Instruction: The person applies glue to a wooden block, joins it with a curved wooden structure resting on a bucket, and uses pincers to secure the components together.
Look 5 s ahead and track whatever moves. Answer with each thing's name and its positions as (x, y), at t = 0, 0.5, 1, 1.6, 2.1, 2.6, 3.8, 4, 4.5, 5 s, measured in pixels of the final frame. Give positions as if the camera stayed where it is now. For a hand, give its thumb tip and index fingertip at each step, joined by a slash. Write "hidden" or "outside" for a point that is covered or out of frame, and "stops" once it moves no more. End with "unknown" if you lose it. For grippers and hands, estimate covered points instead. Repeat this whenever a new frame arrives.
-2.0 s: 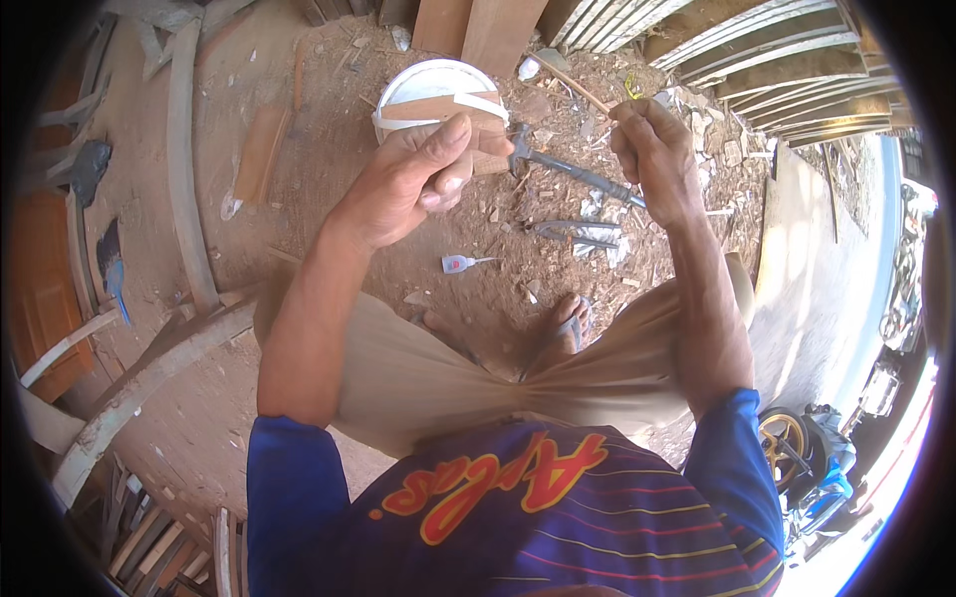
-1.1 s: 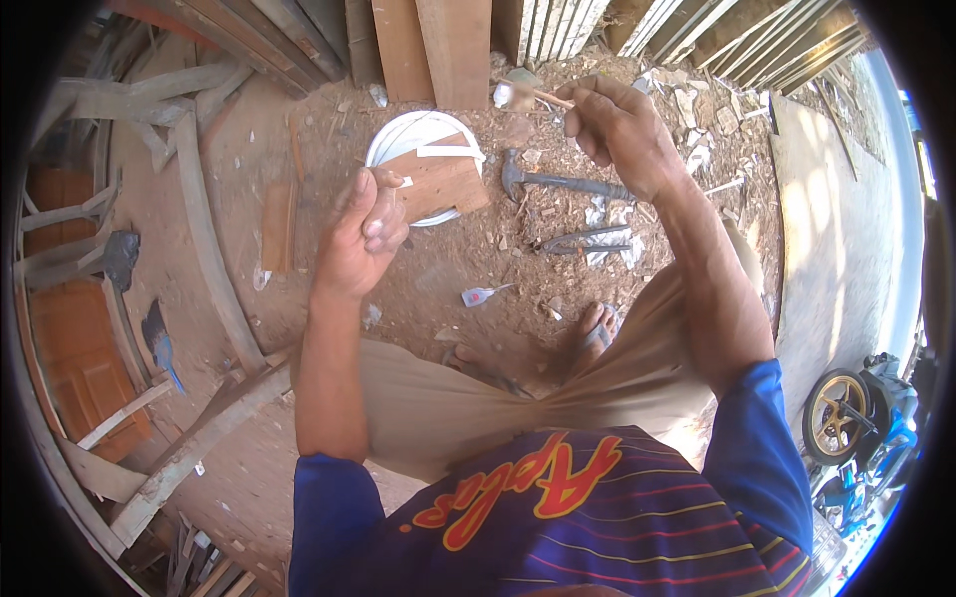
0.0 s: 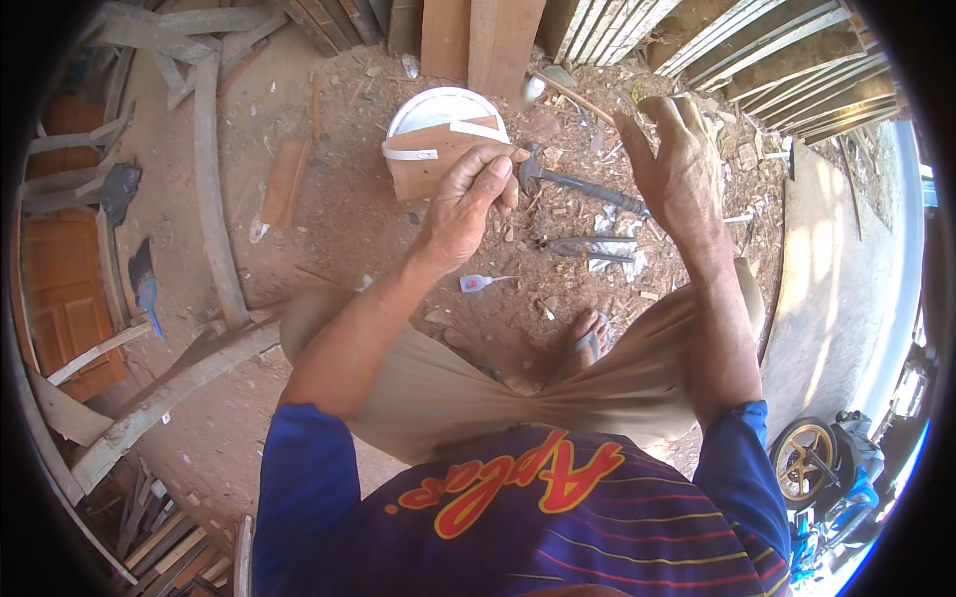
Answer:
white plastic handle strap: (478, 130) (478, 130) (481, 130) (490, 128) (497, 126) (497, 126) (497, 126) (497, 126) (496, 123) (459, 108)
left hand: (500, 160)/(526, 163) (558, 239)/(558, 226) (450, 131)/(447, 113) (512, 173)/(499, 129) (553, 207)/(552, 178) (554, 246)/(552, 230) (475, 304)/(478, 295) (487, 284)/(489, 279) (493, 256)/(485, 240) (442, 123)/(438, 110)
right hand: (617, 127)/(649, 115) (597, 125)/(583, 132) (553, 152)/(552, 147) (537, 162)/(540, 160) (573, 187)/(574, 192) (616, 146)/(611, 150) (830, 108)/(824, 109) (785, 100)/(783, 88) (507, 123)/(510, 101) (467, 121)/(468, 100)

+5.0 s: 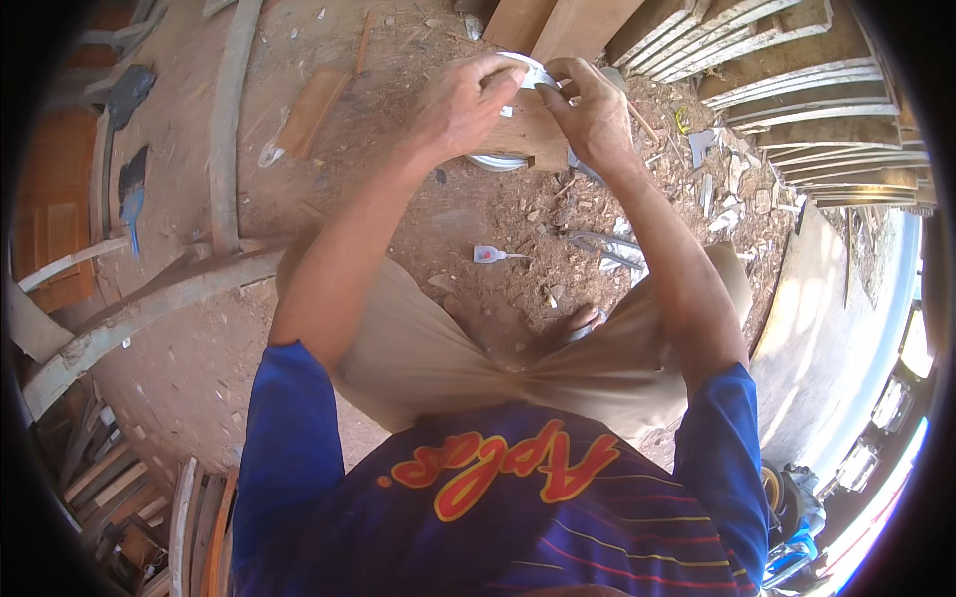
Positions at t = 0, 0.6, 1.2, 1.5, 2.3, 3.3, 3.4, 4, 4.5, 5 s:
white plastic handle strap: (505, 112) (499, 112) (493, 112) (510, 106) (486, 94) (507, 97) (504, 103) (518, 105) (526, 106) (526, 108)
white plastic handle strap: (538, 76) (552, 91) (561, 93) (538, 102) (517, 107) (534, 99) (527, 107) (533, 109) (535, 96) (534, 96)
left hand: (526, 84)/(517, 72) (555, 89)/(544, 93) (487, 114)/(482, 94) (497, 112)/(495, 99) (507, 107)/(497, 97) (502, 102)/(493, 100) (501, 106)/(492, 104) (509, 109)/(502, 99) stops
right hand: (541, 91)/(547, 72) (559, 106)/(569, 95) (567, 111)/(566, 95) (546, 118)/(540, 98) (531, 121)/(529, 105) (538, 112)/(531, 90) (528, 122)/(520, 100) (529, 124)/(522, 100) (541, 160)/(557, 125) (557, 120)/(557, 116)

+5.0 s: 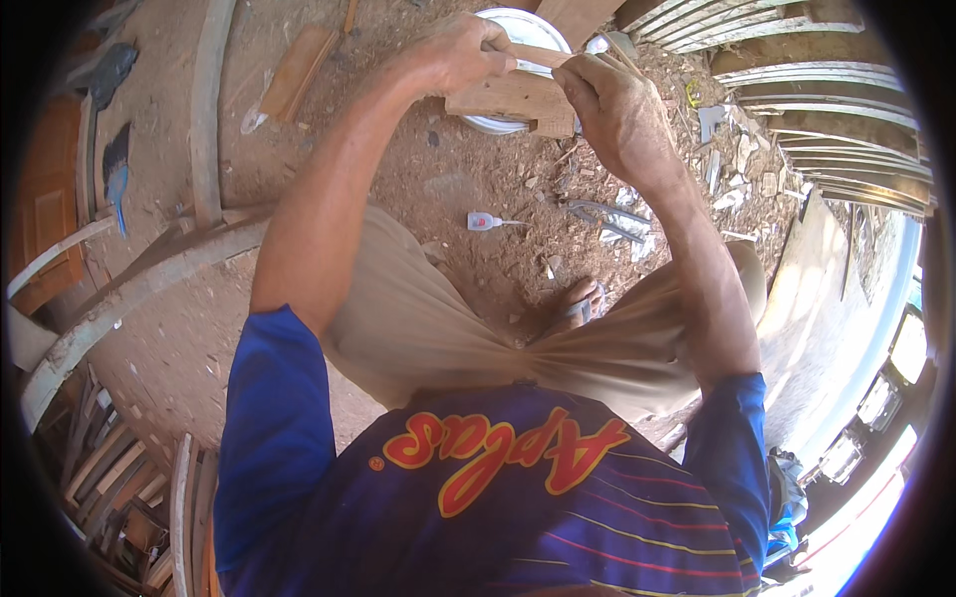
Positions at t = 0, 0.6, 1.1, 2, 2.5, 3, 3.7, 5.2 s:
white plastic handle strap: (530, 67) (530, 67) (533, 67) (517, 78) (505, 84) (494, 91) (497, 83) (518, 71)
white plastic handle strap: (539, 55) (540, 55) (541, 56) (552, 62) (559, 77) (553, 75) (544, 74) (542, 57)
left hand: (511, 66)/(498, 58) (513, 66)/(500, 53) (514, 67)/(502, 58) (513, 71)/(497, 64) (544, 58)/(529, 48) (523, 63)/(517, 59) (507, 60)/(508, 54) (501, 72)/(507, 59)
right hand: (564, 82)/(564, 78) (555, 81)/(563, 81) (551, 82)/(565, 86) (522, 100)/(532, 104) (520, 100)/(506, 116) (506, 98)/(497, 97) (505, 90)/(500, 90) (518, 87)/(535, 79)

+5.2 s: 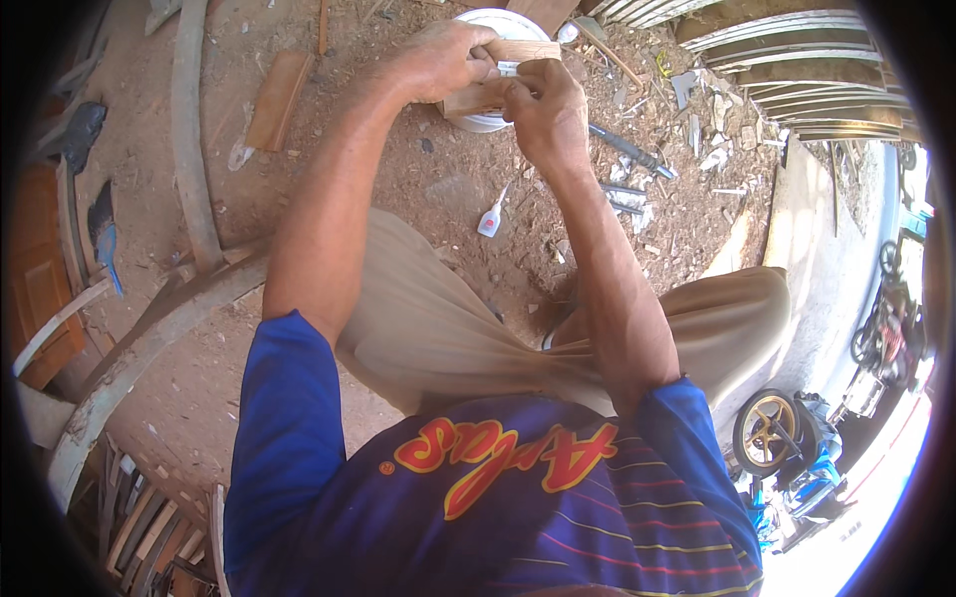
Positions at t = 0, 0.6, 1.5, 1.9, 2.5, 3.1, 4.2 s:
white plastic handle strap: (505, 67) (508, 65) (517, 69) (507, 66) hidden hidden (471, 64)
white plastic handle strap: (526, 51) (519, 48) (530, 52) (519, 51) (515, 75) (504, 79) (502, 50)
left hand: (489, 70)/(492, 57) (500, 70)/(494, 56) (503, 71)/(494, 65) (493, 73)/(482, 65) (475, 75)/(466, 73) (466, 77)/(457, 73) (488, 77)/(480, 52)
right hand: (509, 82)/(522, 72) (524, 76)/(529, 72) (518, 89)/(522, 91) (500, 80)/(508, 87) (504, 97)/(490, 94) (491, 107)/(483, 89) (509, 84)/(502, 73)

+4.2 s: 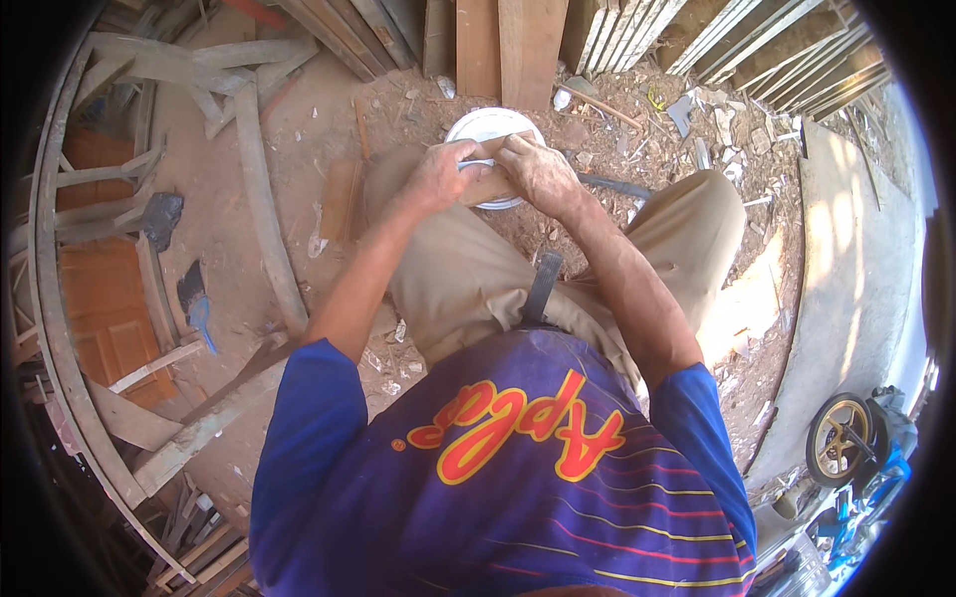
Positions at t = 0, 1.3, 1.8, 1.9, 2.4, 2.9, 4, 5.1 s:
right hand: (508, 172)/(502, 164) (499, 145)/(508, 142) (492, 147)/(504, 143) (492, 147)/(503, 143) (500, 144)/(499, 143) (503, 157)/(495, 145) (505, 171)/(495, 155) (506, 136)/(511, 139)

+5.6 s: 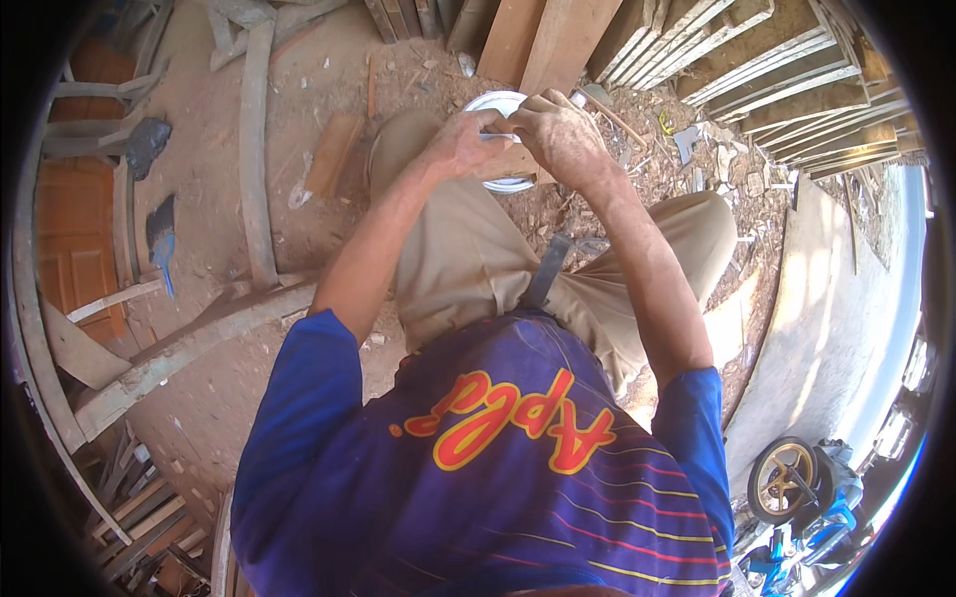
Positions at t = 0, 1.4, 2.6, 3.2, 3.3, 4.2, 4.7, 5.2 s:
dark metal pincers: hidden (588, 245) (603, 249) (608, 222) (618, 205) (668, 126) (575, 140) (565, 135)
white plastic handle strap: (494, 136) (495, 136) (500, 141) (501, 141) (502, 142) (513, 138) stops
white plastic handle strap: (512, 137) (512, 136) (538, 144) (538, 144) (537, 145) (542, 140) (535, 138) (531, 139)
left hand: (510, 144)/(500, 126) (513, 141)/(507, 124) (506, 146)/(502, 136) (513, 148)/(507, 136) (512, 150)/(503, 139) (514, 145)/(518, 127) stops
right hand: (529, 138)/(508, 129) (525, 136)/(522, 126) (594, 248)/(589, 237) (598, 227)/(605, 221) (611, 217)/(619, 219) (673, 163)/(661, 136) (643, 165)/(602, 129) (639, 141)/(596, 115)

